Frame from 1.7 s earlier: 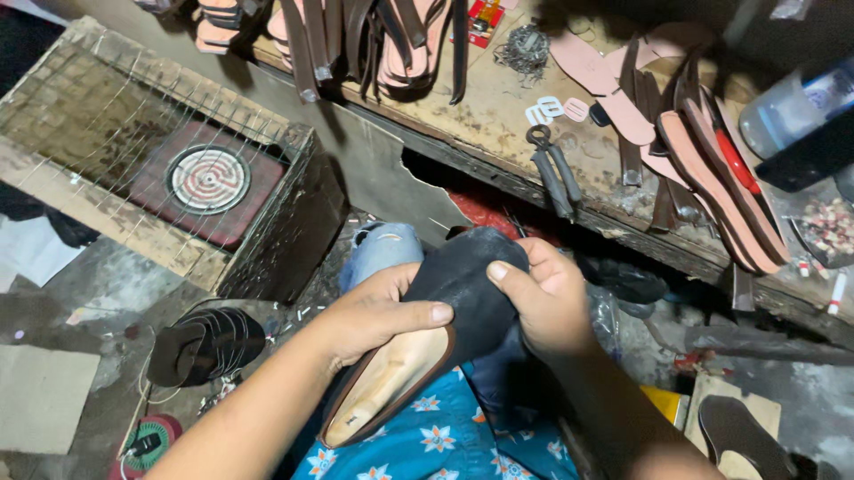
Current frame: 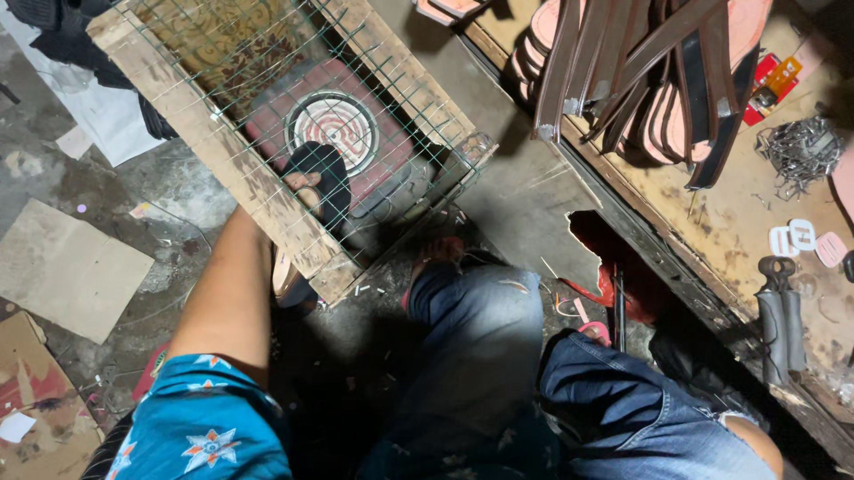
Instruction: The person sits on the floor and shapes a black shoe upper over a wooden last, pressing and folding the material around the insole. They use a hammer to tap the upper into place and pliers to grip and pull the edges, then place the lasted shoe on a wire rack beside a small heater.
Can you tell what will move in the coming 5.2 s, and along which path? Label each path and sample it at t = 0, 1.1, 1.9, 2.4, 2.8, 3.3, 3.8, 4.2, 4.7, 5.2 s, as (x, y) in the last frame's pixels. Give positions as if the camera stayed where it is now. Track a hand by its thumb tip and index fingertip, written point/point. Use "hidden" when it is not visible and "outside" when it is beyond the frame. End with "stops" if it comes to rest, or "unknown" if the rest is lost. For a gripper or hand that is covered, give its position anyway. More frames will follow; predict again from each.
black shoe upper on wooden last: (310, 213) (321, 187) (324, 186) (265, 381) outside outside outside outside (675, 466) outside
grey-handled pliers: (781, 317) (781, 317) (781, 317) (781, 317) (781, 317) (781, 317) (781, 317) (749, 300) (791, 283) outside
left hand: (320, 155)/(334, 162) (318, 140)/(332, 148) (316, 133)/(331, 141) (264, 334)/(270, 314) outside/(601, 460) outside outside outside/(690, 467) (701, 445)/(698, 378) outside

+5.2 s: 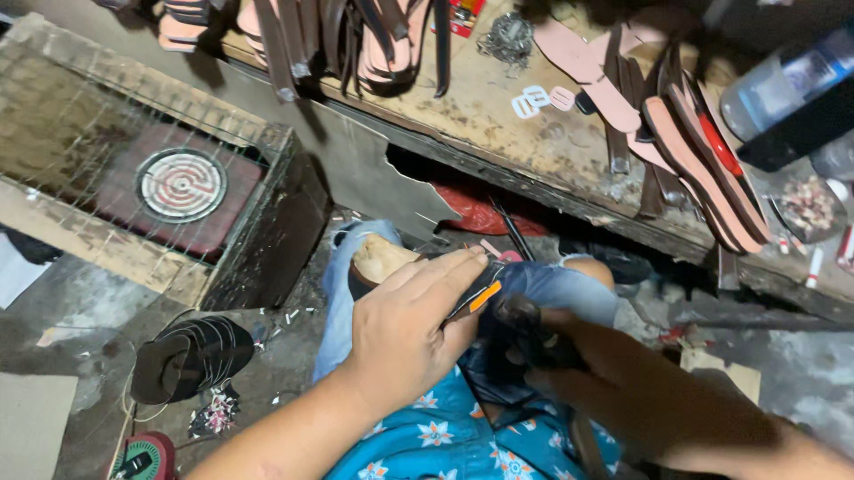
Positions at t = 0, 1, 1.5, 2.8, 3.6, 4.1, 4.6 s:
black shoe upper on wooden last: (407, 273) (414, 259) (370, 217) (299, 260) (362, 250) (383, 251) (401, 252)
grey-handled pliers: (534, 336) (494, 301) (396, 232) (336, 284) (562, 159) stops
wooden-handled hammer: hidden hidden hidden hidden hidden (584, 328) (493, 271)
left hand: (471, 312)/(479, 257) (479, 288)/(476, 238) (358, 213)/(359, 176) (263, 237)/(253, 224) (326, 219)/(314, 196) (361, 227)/(352, 198) (387, 263)/(389, 230)
right hand: (533, 381)/(519, 338) (500, 326)/(517, 294) (388, 242)/(406, 225) (351, 303)/(356, 277) (562, 222)/(583, 214) (573, 374)/(595, 352) (463, 292)/(453, 258)

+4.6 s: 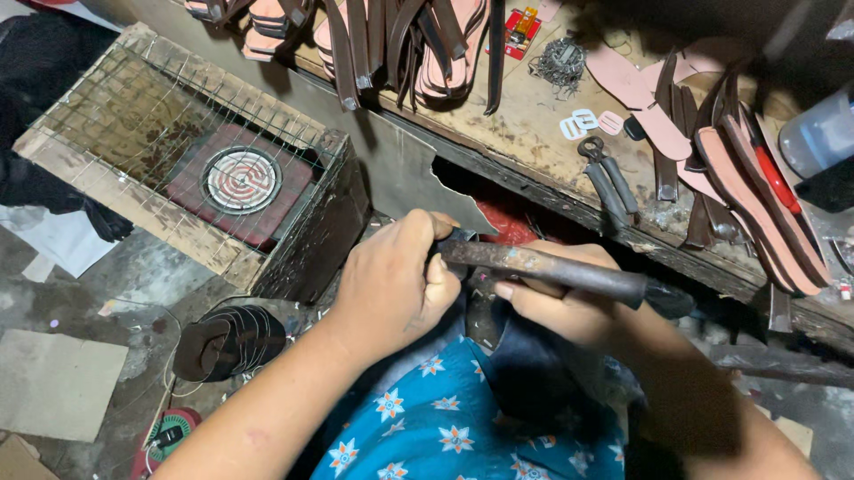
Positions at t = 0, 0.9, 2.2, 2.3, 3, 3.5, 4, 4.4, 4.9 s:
black shoe upper on wooden last: (451, 251) (502, 339) (483, 316) (474, 313) (468, 292) (454, 291) (461, 298) (463, 307) (470, 319)
wooden-handled hammer: (540, 273) (617, 337) (714, 231) (701, 199) (676, 181) stops
left hand: (436, 261)/(442, 229) (564, 311)/(573, 301) (522, 269)/(528, 251) (501, 263)/(511, 241) (460, 248)/(478, 217) (442, 268)/(440, 247) (434, 261)/(444, 254) (425, 260)/(436, 261) (444, 261)/(484, 273)
right hand: (504, 296)/(496, 264) (604, 345)/(608, 336) (706, 243)/(736, 230) (695, 208)/(725, 192) (497, 323)/(484, 291) (474, 339)/(478, 322) (508, 267)/(506, 255) (514, 266)/(505, 262) (511, 274)/(492, 263)

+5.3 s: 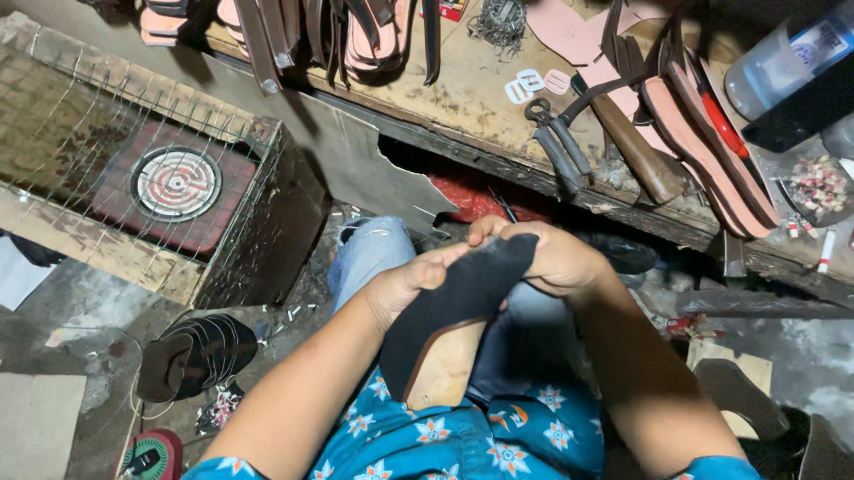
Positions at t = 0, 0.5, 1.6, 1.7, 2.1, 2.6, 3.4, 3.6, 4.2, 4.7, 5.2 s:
black shoe upper on wooden last: (451, 317) (457, 261) (459, 307) (460, 307) (453, 288) (458, 276) (456, 267) (460, 265) (516, 225) (395, 299) (425, 270)
grey-handled pliers: (556, 141) (551, 140) (547, 336) (544, 335) (527, 302) (520, 302) (525, 289) (506, 292) (586, 272) (429, 282) (463, 320)
left hand: (438, 270)/(505, 262) (519, 289)/(508, 216) (506, 328)/(518, 298) (507, 330)/(519, 301) (499, 297)/(505, 269) (492, 283)/(505, 251) (510, 277)/(502, 249) (505, 280)/(508, 239) (512, 249)/(504, 191) (372, 330)/(369, 291) (391, 322)/(383, 283)
right hand: (497, 265)/(484, 260) (556, 176)/(565, 140) (553, 367)/(552, 320) (551, 364)/(553, 319) (524, 315)/(536, 304) (528, 321)/(539, 310) (523, 299)/(533, 281) (517, 302)/(522, 290) (536, 286)/(563, 250) (425, 295)/(415, 275) (450, 344)/(446, 311)

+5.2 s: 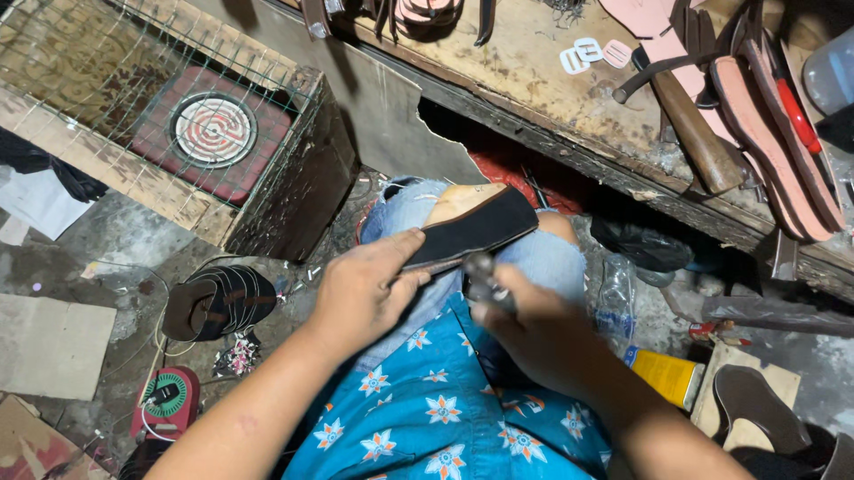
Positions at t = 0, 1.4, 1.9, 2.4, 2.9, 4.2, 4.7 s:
black shoe upper on wooden last: (464, 229) (466, 222) (470, 228) (471, 225) (451, 227) (448, 247) (391, 219)
grey-handled pliers: (491, 289) (443, 266) (440, 277) (455, 287) (449, 287) (523, 301) (430, 242)
left hand: (425, 279)/(421, 238) (412, 252)/(415, 225) (420, 257)/(420, 226) (421, 255)/(411, 222) (395, 270)/(400, 224) (452, 282)/(470, 228) (378, 232)/(386, 183)
right hand: (481, 308)/(479, 276) (444, 282)/(451, 267) (448, 307)/(452, 286) (452, 308)/(457, 283) (451, 304)/(452, 286) (502, 329)/(493, 316) (421, 272)/(414, 242)

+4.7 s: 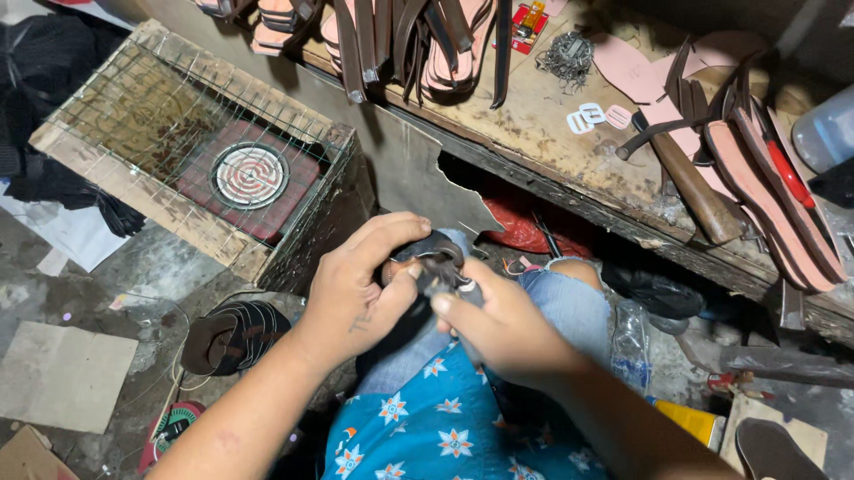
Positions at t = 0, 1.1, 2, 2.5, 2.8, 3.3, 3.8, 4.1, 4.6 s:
black shoe upper on wooden last: (424, 260) (450, 251) (493, 254) (492, 235) (454, 230) (451, 252) (420, 256) (436, 257) (451, 250)
grey-handled pliers: (454, 281) (477, 290) (567, 279) (527, 264) (485, 252) (472, 283) (436, 280) (467, 287) (472, 275)
left hand: (412, 271)/(421, 229) (438, 259)/(448, 217) (522, 281)/(532, 227) (496, 255)/(506, 206) (455, 244)/(454, 202) (450, 284)/(434, 224) (412, 255)/(418, 231) (430, 262)/(432, 228) (441, 252)/(441, 220)
right hand: (445, 309)/(438, 281) (451, 299)/(451, 277) (573, 305)/(571, 248) (516, 271)/(532, 251) (476, 259)/(488, 235) (483, 323)/(491, 284) (452, 315)/(455, 285) (484, 317)/(472, 266) (472, 286)/(478, 259)

